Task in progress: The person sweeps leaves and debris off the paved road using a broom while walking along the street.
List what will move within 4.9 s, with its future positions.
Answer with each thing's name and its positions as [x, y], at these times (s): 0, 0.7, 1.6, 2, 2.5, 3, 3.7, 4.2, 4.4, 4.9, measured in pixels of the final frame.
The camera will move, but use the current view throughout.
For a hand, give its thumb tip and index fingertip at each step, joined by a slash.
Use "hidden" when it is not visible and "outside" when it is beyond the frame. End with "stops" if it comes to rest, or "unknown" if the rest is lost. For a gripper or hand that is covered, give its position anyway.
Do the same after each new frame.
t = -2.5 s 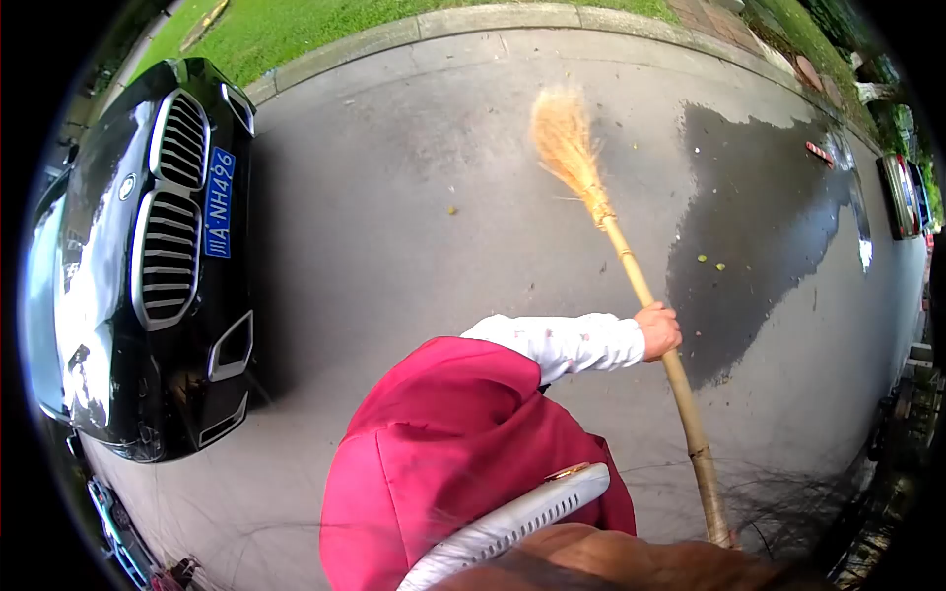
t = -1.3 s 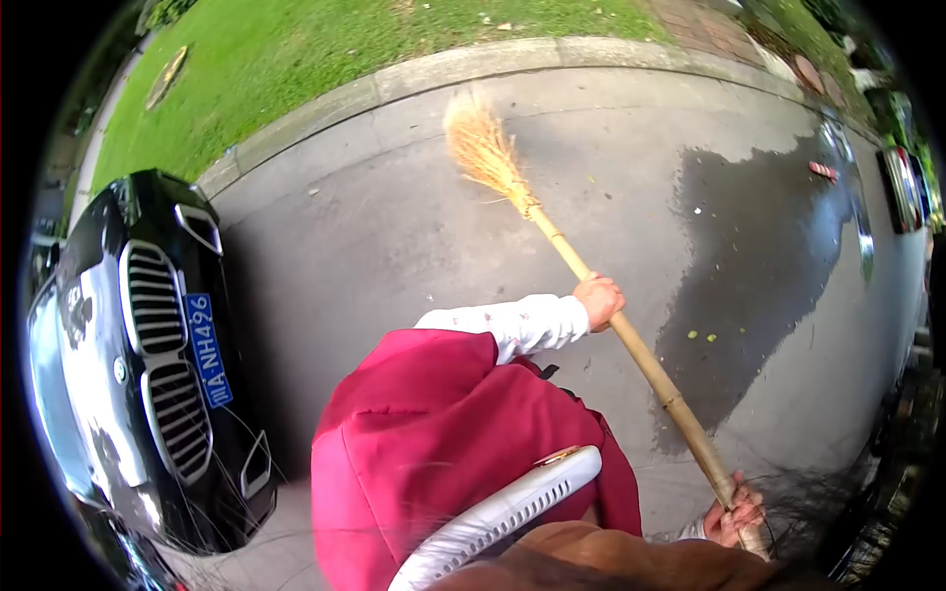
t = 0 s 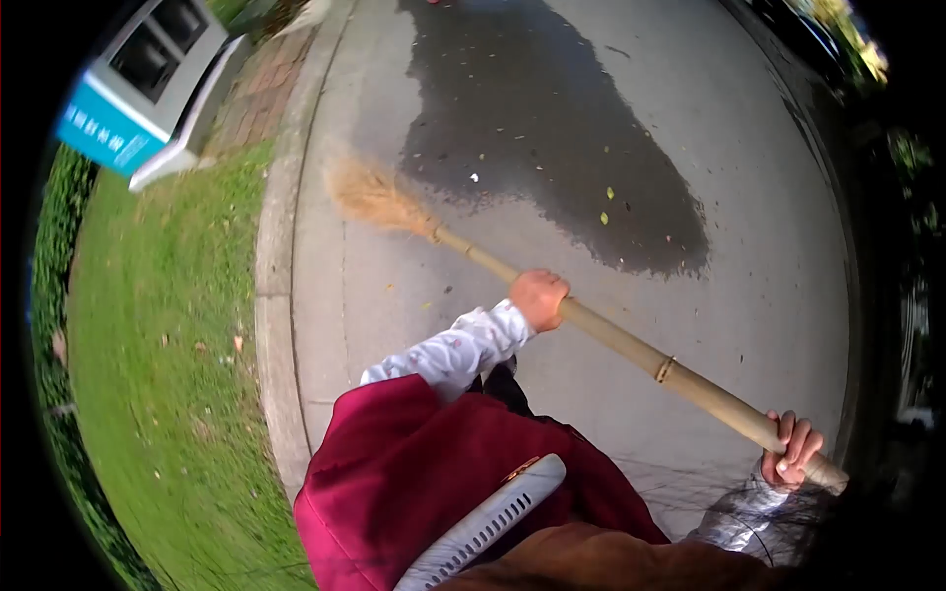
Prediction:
bamboo straw broom: [554, 301] [520, 509] [555, 492] [566, 487] [593, 475] [610, 541] [686, 403] [506, 551] [539, 501] [445, 571]
left hand: [575, 302]/[559, 297] [533, 429]/[538, 426] unknown
right hand: [779, 466]/[795, 464] outside unknown

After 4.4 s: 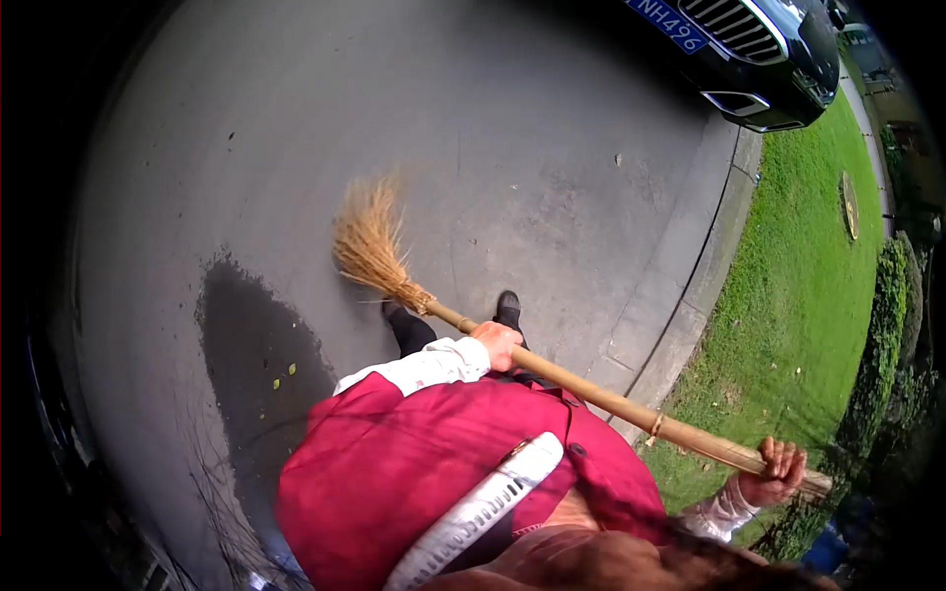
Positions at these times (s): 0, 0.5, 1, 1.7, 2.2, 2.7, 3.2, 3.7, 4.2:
bamboo straw broom: [532, 362] [674, 313] [568, 238] [215, 381] [268, 70] [174, 209] [155, 158] [119, 277] [100, 271]
left hand: [515, 359]/[510, 351] [671, 357]/[676, 349] [589, 271]/[595, 268] [242, 381]/[239, 377] [317, 86]/[321, 76] [208, 225]/[208, 225] [173, 146]/[170, 141] [147, 269]/[143, 270] [116, 260]/[114, 258]
right hand: [804, 458]/[789, 472] [740, 565]/[724, 570] [729, 460]/[713, 469] [217, 269]/[225, 270] [352, 96]/[349, 128] [179, 99]/[187, 101] [197, 37]/[196, 48] [86, 207]/[90, 204] [75, 156]/[77, 159]

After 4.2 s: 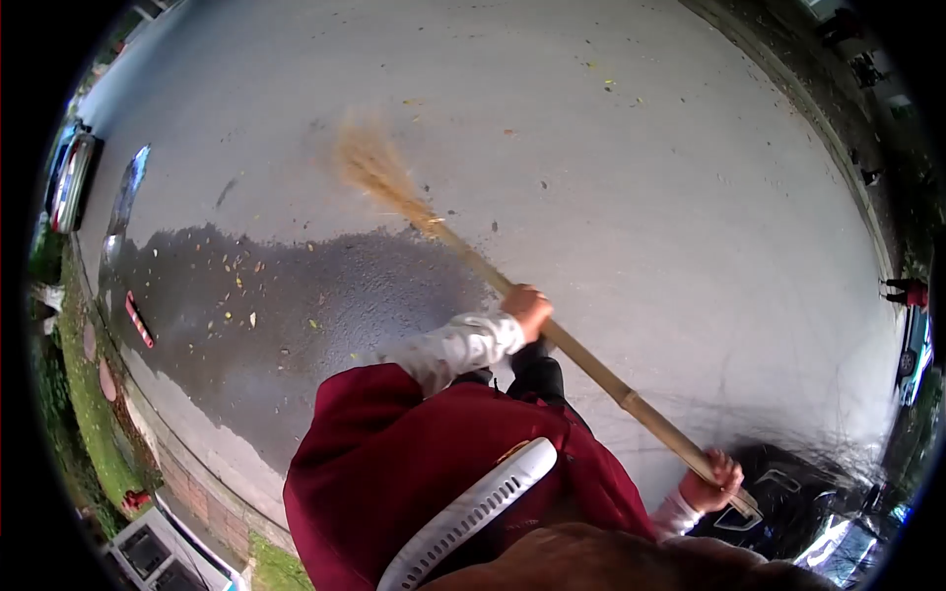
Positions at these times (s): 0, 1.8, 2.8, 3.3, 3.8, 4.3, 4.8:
bamboo straw broom: [525, 306] [668, 52] [339, 17] [227, 57] [181, 105] [192, 59] [199, 53]
left hand: [535, 322]/[538, 318] [679, 100]/[682, 98] unknown
right hand: [741, 473]/[728, 481] [823, 123]/[819, 127] unknown

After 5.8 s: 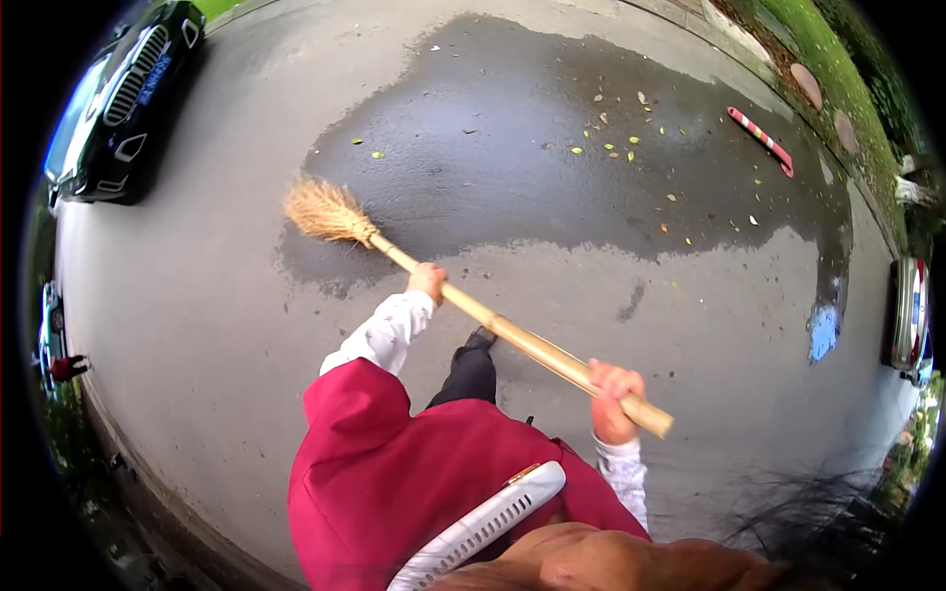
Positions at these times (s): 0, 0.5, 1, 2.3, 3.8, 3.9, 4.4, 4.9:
bamboo straw broom: [466, 303] [765, 291] [547, 104] [387, 41] outside outside outside outside
left hand: [441, 293]/[444, 288] [740, 325]/[746, 324] [494, 128]/[494, 121] [356, 88]/[357, 81] outside outside outside [709, 7]/[711, 4]
right hand: [600, 403]/[616, 405] [784, 528]/[775, 540] [676, 113]/[683, 121] outside outside outside outside outside

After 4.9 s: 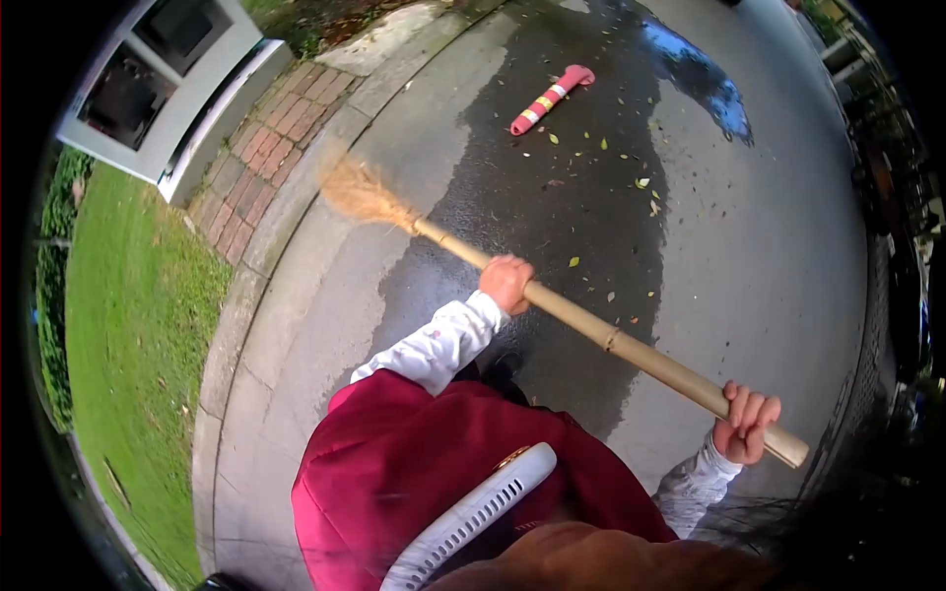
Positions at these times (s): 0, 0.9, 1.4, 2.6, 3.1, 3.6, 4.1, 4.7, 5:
bamboo straw broom: [540, 295] [705, 374] hidden [792, 367] [829, 404] [835, 339] [849, 393] [859, 248] [865, 256]
left hand: [525, 289]/[522, 282] [675, 352]/[681, 346] unknown
right hand: [752, 428]/[753, 424] outside unknown

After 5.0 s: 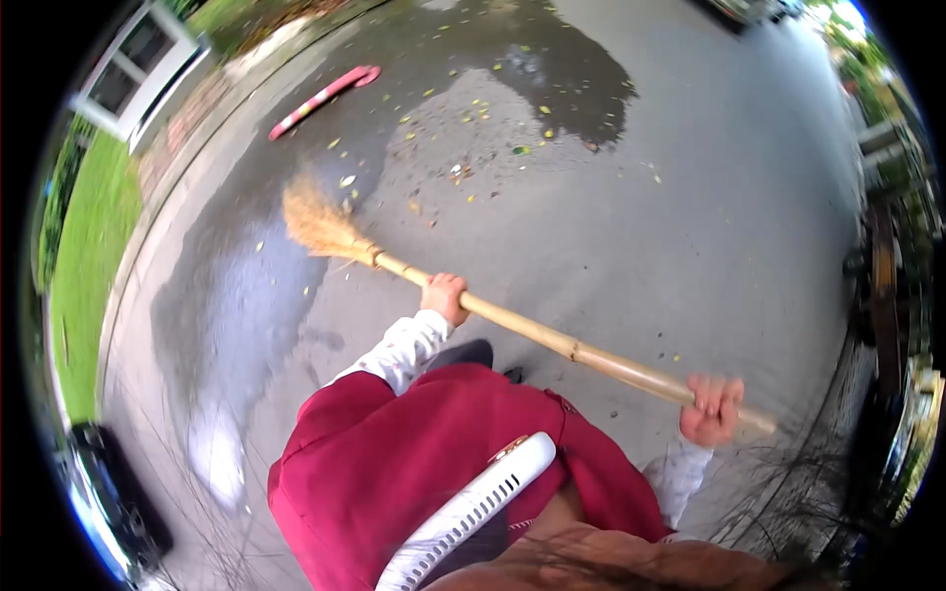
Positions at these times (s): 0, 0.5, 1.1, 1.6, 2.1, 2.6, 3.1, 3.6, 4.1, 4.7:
bamboo straw broom: [495, 313] [448, 288] [574, 118] [623, 196] [697, 127] [724, 172] [638, 142] [396, 194] [459, 23] outside
left hand: [463, 303]/[465, 294] [409, 333]/[406, 324] [579, 142]/[580, 134] [586, 233]/[584, 224] [681, 143]/[686, 136] [705, 201]/[710, 196] [608, 163]/[611, 156] [369, 275]/[365, 270] [467, 56]/[467, 50] [509, 38]/[509, 35]
right hand: [723, 402]/[720, 406] [534, 208]/[544, 205] [791, 168]/[794, 179] [764, 175]/[767, 179] [848, 206]/[848, 215] [857, 220]/[858, 230] [798, 168]/[799, 174] [436, 91]/[443, 84] outside outside

